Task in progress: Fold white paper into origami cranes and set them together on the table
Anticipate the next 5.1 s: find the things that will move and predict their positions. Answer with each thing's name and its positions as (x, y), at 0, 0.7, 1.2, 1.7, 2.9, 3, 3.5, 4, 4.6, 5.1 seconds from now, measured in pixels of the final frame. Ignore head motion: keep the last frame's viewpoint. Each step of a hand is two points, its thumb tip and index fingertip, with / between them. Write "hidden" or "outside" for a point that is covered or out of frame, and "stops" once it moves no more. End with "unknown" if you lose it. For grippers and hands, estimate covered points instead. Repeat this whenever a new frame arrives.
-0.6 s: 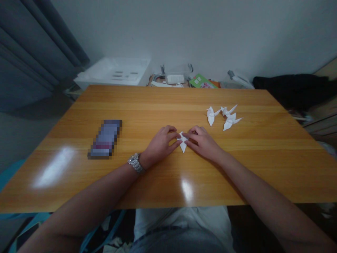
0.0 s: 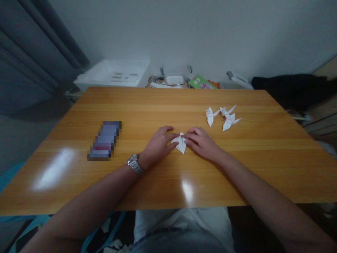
left hand: (177, 142)/(180, 136) (179, 146)/(183, 145) (179, 152)/(182, 148) (180, 151)/(180, 150) (180, 150)/(181, 149) (180, 150)/(181, 149) (181, 150)/(182, 148) (182, 152)/(183, 150) (181, 146)/(181, 146) (178, 143)/(179, 137)
right hand: (186, 141)/(181, 138) (190, 144)/(186, 146) (188, 146)/(185, 148) (187, 151)/(183, 148) (185, 151)/(183, 150) (185, 151)/(184, 150) (185, 149)/(184, 150) (185, 150)/(185, 151) (185, 146)/(181, 139) (186, 140)/(183, 141)

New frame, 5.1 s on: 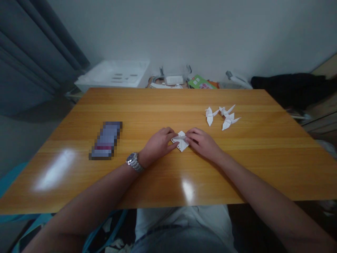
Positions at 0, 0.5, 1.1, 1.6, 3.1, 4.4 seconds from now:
white folded origami paper: (181, 141) (182, 140) (183, 135) (182, 133) (181, 136) (181, 138)
left hand: (178, 143)/(179, 137) (177, 140)/(178, 138) (179, 132)/(178, 133) (176, 134)/(179, 133) (176, 132)/(180, 129) (178, 136)/(182, 132)
right hand: (186, 139)/(183, 141) (186, 139)/(185, 141) (187, 135)/(188, 136) (186, 135)/(186, 133) (187, 138)/(187, 135) (188, 135)/(184, 133)

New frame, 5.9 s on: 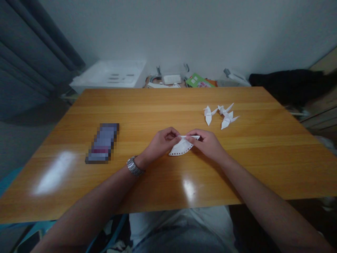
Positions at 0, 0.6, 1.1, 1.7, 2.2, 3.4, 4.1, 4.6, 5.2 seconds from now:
left hand: (183, 138)/(179, 138) (181, 137)/(178, 138) (180, 135)/(177, 138) (186, 146)/(184, 137) (179, 136)/(182, 135) (179, 133)/(179, 131) (184, 141)/(183, 139) stops
right hand: (186, 138)/(185, 139) (187, 138)/(184, 138) (188, 140)/(185, 144) (187, 139)/(187, 142) (185, 141)/(184, 140) (184, 143)/(184, 143) (185, 142)/(185, 147) (186, 141)/(186, 143) (187, 139)/(185, 144)

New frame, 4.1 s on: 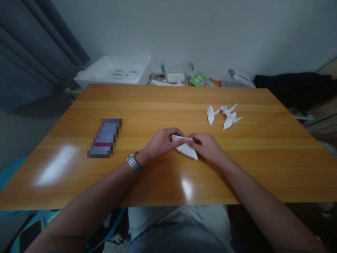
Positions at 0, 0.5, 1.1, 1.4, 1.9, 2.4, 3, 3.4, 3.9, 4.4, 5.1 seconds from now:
white folded origami paper: (186, 147) (186, 145) (186, 144) (185, 142) (183, 142) (183, 146) (184, 144) (186, 141) (183, 148) (182, 136) (184, 141)
left hand: (186, 139)/(184, 138) (183, 138)/(183, 138) (185, 138)/(184, 138) (183, 136)/(183, 136) (183, 136)/(181, 138) (185, 141)/(181, 143) (184, 144)/(182, 143) (182, 143)/(180, 144) (184, 146)/(184, 143) (181, 134)/(176, 133) (184, 139)/(184, 129)
right hand: (186, 141)/(186, 145) (188, 139)/(187, 141) (188, 138)/(187, 142) (189, 138)/(188, 142) (190, 139)/(189, 143) (191, 141)/(190, 146) (192, 139)/(192, 144) (195, 136)/(195, 141) (191, 141)/(190, 145) (187, 142)/(187, 137) (188, 140)/(184, 136)

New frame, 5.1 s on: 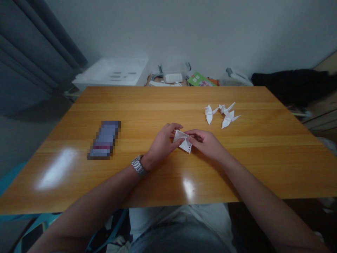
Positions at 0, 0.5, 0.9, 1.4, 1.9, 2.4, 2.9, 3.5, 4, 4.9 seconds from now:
left hand: (183, 139)/(182, 129) (183, 138)/(184, 125) (180, 135)/(176, 135) (184, 138)/(184, 135) (183, 139)/(184, 137) (187, 138)/(185, 136) (182, 136)/(182, 133) (184, 134)/(181, 135) (185, 135)/(181, 134) (184, 136)/(181, 138)
right hand: (187, 139)/(183, 136) (188, 141)/(184, 142) (188, 138)/(185, 135) (187, 137)/(185, 137) (187, 138)/(185, 137) (190, 136)/(187, 134) (188, 135)/(187, 133) (188, 135)/(186, 135) (190, 133)/(189, 135) (192, 131)/(190, 134)

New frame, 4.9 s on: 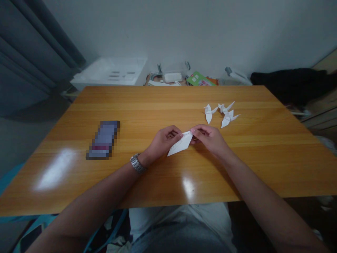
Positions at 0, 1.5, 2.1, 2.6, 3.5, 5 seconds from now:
white folded origami paper: (182, 143) (181, 139) (182, 142) (183, 140) (189, 145) (187, 141)
right hand: (191, 130)/(190, 133) (194, 128)/(194, 130) (186, 138)/(186, 140) (188, 135)/(188, 139) (185, 139)/(186, 142) (182, 143)/(185, 140)

